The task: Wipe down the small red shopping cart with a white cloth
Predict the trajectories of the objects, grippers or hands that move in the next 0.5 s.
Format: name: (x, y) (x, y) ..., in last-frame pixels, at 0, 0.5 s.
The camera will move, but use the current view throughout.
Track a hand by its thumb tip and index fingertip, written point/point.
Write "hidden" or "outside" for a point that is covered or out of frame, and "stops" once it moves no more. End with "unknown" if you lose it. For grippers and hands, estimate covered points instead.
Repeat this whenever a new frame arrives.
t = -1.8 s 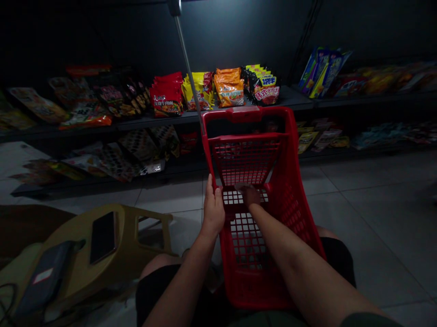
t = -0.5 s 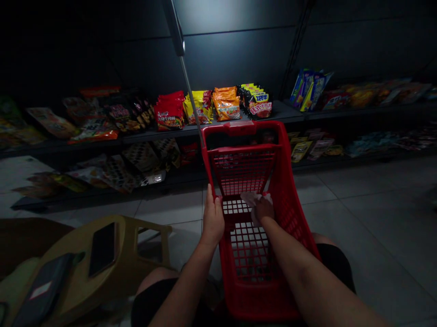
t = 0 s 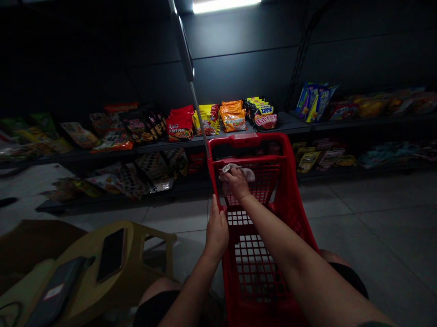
white cloth: (236, 174) (250, 195)
right hand: (227, 179)/(222, 173) (255, 193)/(255, 191)

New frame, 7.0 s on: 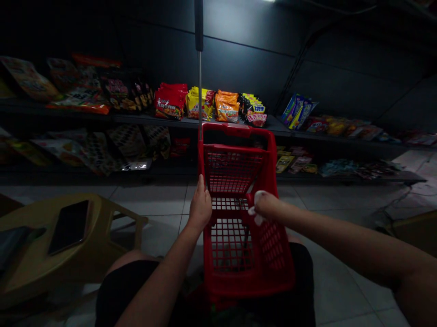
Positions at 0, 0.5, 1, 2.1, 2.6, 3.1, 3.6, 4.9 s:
small red shopping cart: (240, 213) (229, 189) (221, 184) (214, 187) stops
white cloth: (258, 208) (213, 246) (243, 237) (224, 234) (235, 186) (225, 228) (230, 182) (242, 142)
left hand: (208, 190)/(203, 174) (199, 178)/(195, 163) (195, 174)/(189, 159) (189, 201)/(192, 181) (186, 197)/(191, 179) (178, 193)/(173, 179) (178, 192)/(174, 178) (178, 189)/(177, 175)
right hand: (248, 217)/(249, 212) (213, 242)/(202, 236) (256, 242)/(245, 238) (228, 240)/(230, 237) (236, 189)/(236, 189) (232, 232)/(231, 226) (237, 188)/(228, 182) (247, 150)/(243, 140)

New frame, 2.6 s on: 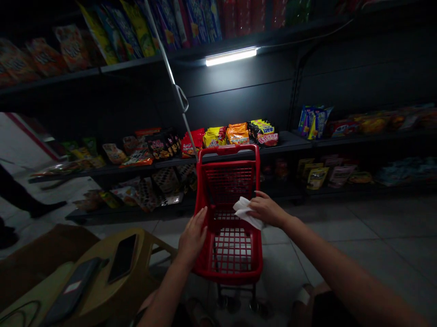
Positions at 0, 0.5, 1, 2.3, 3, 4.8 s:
small red shopping cart: (229, 214) (229, 214) (228, 212) (230, 213) (232, 211) (228, 203)
white cloth: (247, 212) (240, 259) (243, 208) (250, 166) (246, 206) (245, 241)
left hand: (203, 227)/(206, 209) (197, 223)/(193, 210) (197, 222)/(193, 209) (197, 220)/(196, 205) (201, 218)/(196, 204) (232, 216)/(248, 218)
right hand: (248, 214)/(249, 215) (248, 264)/(247, 258) (250, 214)/(240, 208) (258, 172)/(252, 164) (258, 211)/(250, 209) (242, 261)/(242, 241)

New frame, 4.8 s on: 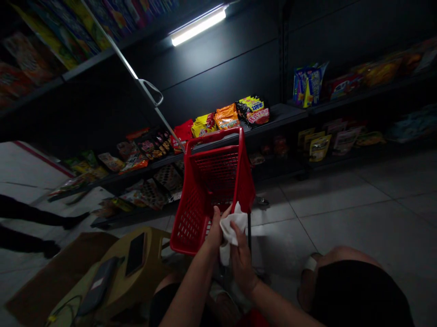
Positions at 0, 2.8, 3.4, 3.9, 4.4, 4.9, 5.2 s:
small red shopping cart: (213, 193) (230, 193) (232, 192) (228, 187) (228, 194) (229, 189) (232, 192)
white cloth: (234, 226) (238, 199) (233, 201) (230, 199) (220, 215) (227, 208) (233, 210)
right hand: (232, 246)/(231, 227) (239, 197)/(242, 197) (235, 198)/(238, 198) (234, 197)/(236, 196) (225, 219)/(223, 219) (230, 214)/(233, 215) (235, 211)/(234, 211)

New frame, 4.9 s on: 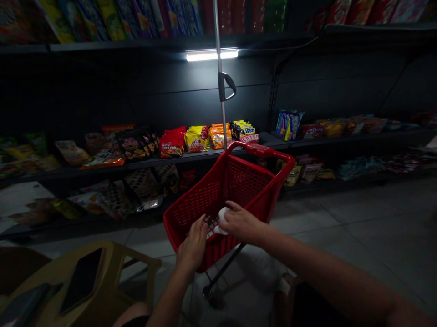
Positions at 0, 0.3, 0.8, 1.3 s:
white cloth: (223, 221) (228, 223) (254, 202) (248, 209)
right hand: (226, 227)/(228, 228) (231, 224)/(229, 225) (251, 207)/(252, 204) (251, 210)/(246, 208)

